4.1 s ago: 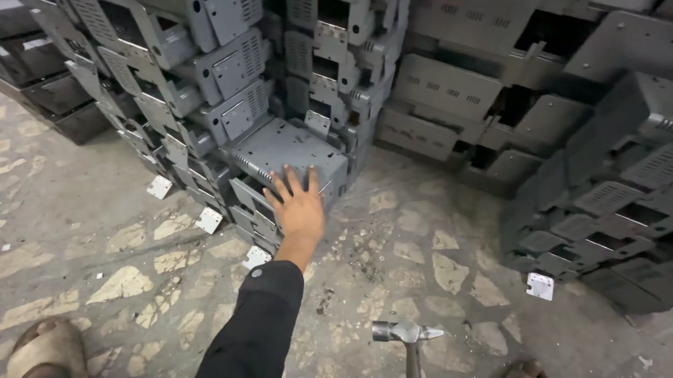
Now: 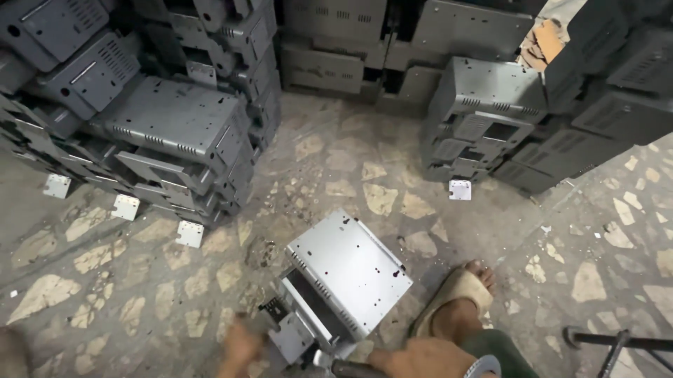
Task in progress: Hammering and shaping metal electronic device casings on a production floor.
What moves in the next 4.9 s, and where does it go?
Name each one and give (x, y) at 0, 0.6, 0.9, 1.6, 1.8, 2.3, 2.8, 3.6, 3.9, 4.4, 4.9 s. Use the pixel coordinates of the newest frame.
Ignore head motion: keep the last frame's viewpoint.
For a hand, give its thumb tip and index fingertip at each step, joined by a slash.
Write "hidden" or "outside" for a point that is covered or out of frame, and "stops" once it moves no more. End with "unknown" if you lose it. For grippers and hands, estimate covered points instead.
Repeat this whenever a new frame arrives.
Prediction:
steel hammer with dark handle: (347, 367) (371, 354) (358, 376) (352, 377) (372, 368) (408, 294) (402, 308) (422, 282) (428, 276) (397, 258) (391, 255)
gray vented metal casing: (328, 305) (364, 255) (408, 224) (383, 230) (328, 282) (288, 297) (309, 302) (314, 304) (315, 305) (312, 303) (309, 300)
gray vented metal casing: (349, 273) (389, 248) (432, 248) (426, 217) stops
left hand: (256, 333)/(242, 316) (333, 295)/(354, 260) (387, 272)/(419, 225) (379, 236)/(365, 214) (304, 261)/(287, 242) (354, 336)/(313, 263) (311, 254)/(296, 277) (308, 253)/(298, 270) (305, 254)/(297, 270) (304, 252)/(299, 272) (297, 251)/(299, 274)
right hand: (393, 377)/(380, 363) outside/(394, 351) outside/(391, 370) outside/(386, 372) outside/(383, 363) (425, 333)/(431, 301) (391, 338)/(402, 316) (405, 308)/(421, 277) (411, 312)/(434, 278) (392, 297)/(400, 252) (389, 291)/(396, 254)

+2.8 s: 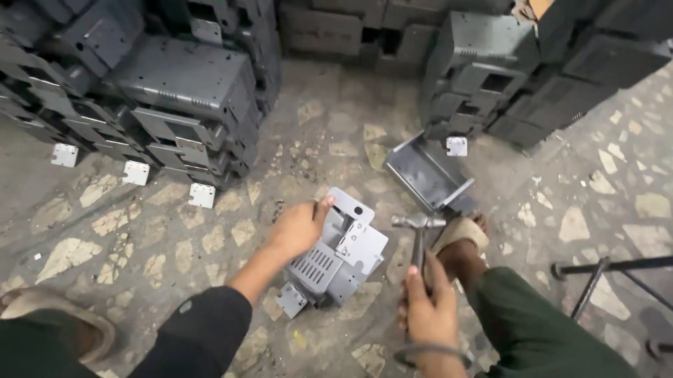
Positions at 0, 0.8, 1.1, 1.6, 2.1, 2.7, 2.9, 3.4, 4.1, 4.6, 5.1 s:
steel hammer with dark handle: (419, 244) (436, 220) (441, 214) (416, 192) (409, 196) (413, 197) (399, 206) (401, 209) (412, 191) (408, 183) (384, 203)
gray vented metal casing: (331, 247) (336, 248) (336, 249) (333, 248) (332, 243) (333, 243) (333, 243) (333, 240) (336, 234) (334, 247) (332, 240)
left hand: (330, 205)/(316, 229) (328, 204)/(317, 223) (325, 205)/(316, 222) (324, 203)/(318, 224) (319, 200)/(319, 225) (317, 199)/(317, 222) (315, 199)/(315, 223) (315, 203)/(318, 223) stops
right hand: (410, 268)/(418, 252) (421, 242)/(434, 217) (428, 243)/(446, 216) (414, 224)/(418, 190) (409, 225)/(412, 197) (408, 224)/(414, 199) (399, 233)/(404, 207) (400, 232)/(410, 203) (408, 223)/(413, 196) (404, 220)/(410, 197) (391, 224)/(392, 207)

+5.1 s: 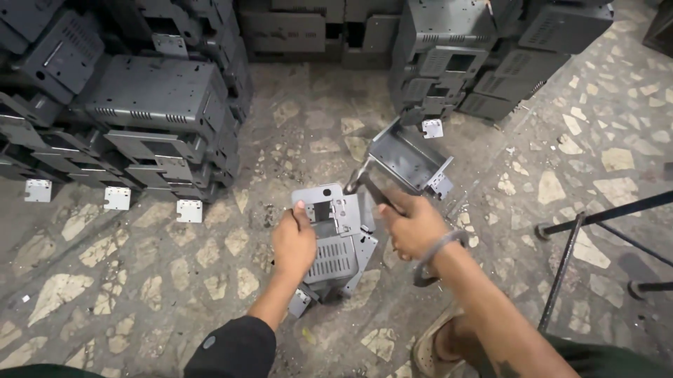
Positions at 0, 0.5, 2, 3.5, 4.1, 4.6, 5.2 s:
steel hammer with dark handle: (371, 189) (388, 177) (421, 223) (366, 256) (433, 240) (431, 229) (409, 238)
gray vented metal casing: (326, 235) (325, 231) (314, 220) (313, 265) (317, 257) (321, 237) (311, 233)
left hand: (300, 204)/(304, 221) (296, 206)/(302, 221) (282, 210)/(289, 221) (277, 224)/(310, 233) (323, 231)/(324, 233) (290, 230)/(300, 226) (302, 213)/(297, 213)
right hand: (381, 208)/(380, 192) (390, 210)/(390, 183) (403, 247)/(405, 251) (355, 284)/(356, 283) (409, 253)/(407, 255) (409, 253)/(414, 261) (399, 265)/(408, 244)

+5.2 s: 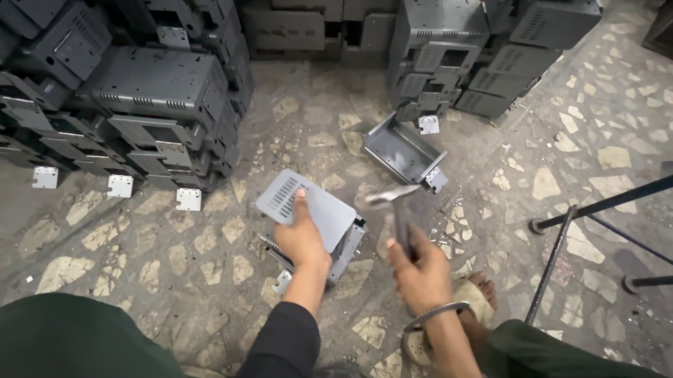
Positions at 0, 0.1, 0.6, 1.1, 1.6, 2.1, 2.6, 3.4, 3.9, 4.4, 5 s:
steel hammer with dark handle: (401, 218) (425, 210) (422, 217) (381, 238) (414, 203) (413, 217) (378, 248) (393, 161) (403, 139) (402, 157) (360, 160)
gray vented metal casing: (307, 213) (308, 212) (310, 209) (304, 209) (310, 209) (309, 208) (308, 207) (317, 225) stops
left hand: (299, 192)/(295, 194) (299, 191)/(297, 193) (300, 189)/(299, 190) (293, 191)/(297, 193) (300, 190)/(299, 189) (300, 188)/(301, 189) (296, 190)/(296, 190) (313, 200)/(318, 206) (313, 198)/(319, 201) stops
right hand: (390, 243)/(400, 225) (408, 233)/(425, 218) (401, 239)/(410, 230) (368, 262)/(381, 243) (405, 227)/(410, 214) (396, 241)/(418, 224) (359, 271)/(372, 254) (398, 185)/(409, 159) (390, 164)/(401, 141) (388, 179)/(404, 158) (373, 172)/(375, 149)

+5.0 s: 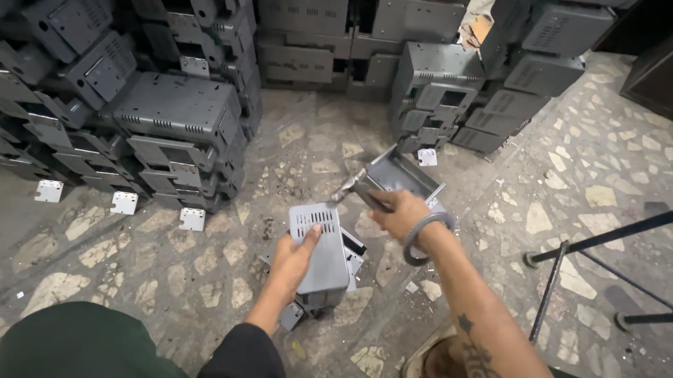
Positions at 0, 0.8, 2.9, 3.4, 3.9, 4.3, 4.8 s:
steel hammer with dark handle: (364, 193) (369, 221) hidden hidden hidden (427, 187) (433, 182)
gray vented metal casing: (320, 252) (318, 249) (148, 80) (163, 85) stops
gray vented metal casing: (352, 268) (352, 268) (352, 268) (352, 268) (303, 243) (315, 252) (324, 240)
left hand: (317, 228)/(322, 229) (314, 226)/(320, 232) (165, 119)/(164, 108) (142, 119)/(151, 113) (304, 261)/(285, 253) (312, 273)/(291, 288) (301, 256)/(304, 269)
right hand: (376, 205)/(378, 184) (373, 240)/(382, 216) unknown

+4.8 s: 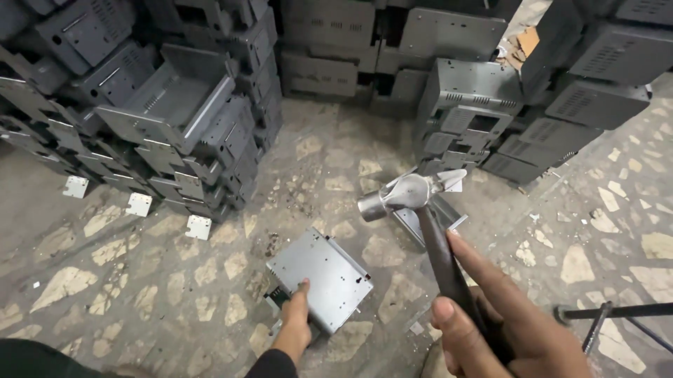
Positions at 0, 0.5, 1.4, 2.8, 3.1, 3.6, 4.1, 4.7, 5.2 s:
steel hammer with dark handle: (434, 244) (428, 243) (412, 262) (419, 237) (369, 267) (395, 261) (409, 263) (371, 281) (427, 348)
gray vented metal casing: (319, 279) (280, 330) (326, 309) (324, 309) (319, 316) (320, 314) (326, 315) (325, 311) (334, 297)
left hand: (304, 282)/(307, 294) (305, 286)/(306, 287) (318, 338)/(318, 316) (318, 286)/(310, 297) (316, 290)/(309, 296) (314, 294)/(308, 301) (321, 289)/(315, 297) (319, 289)/(314, 297) (324, 283)/(320, 297)
right hand: (440, 310)/(462, 252) (434, 305)/(445, 255) (417, 323)/(423, 285) (407, 264)/(422, 239) (376, 287)/(382, 261) (380, 288)/(393, 266) (394, 286)/(413, 266) (375, 291)/(386, 268) (407, 358)/(432, 339)

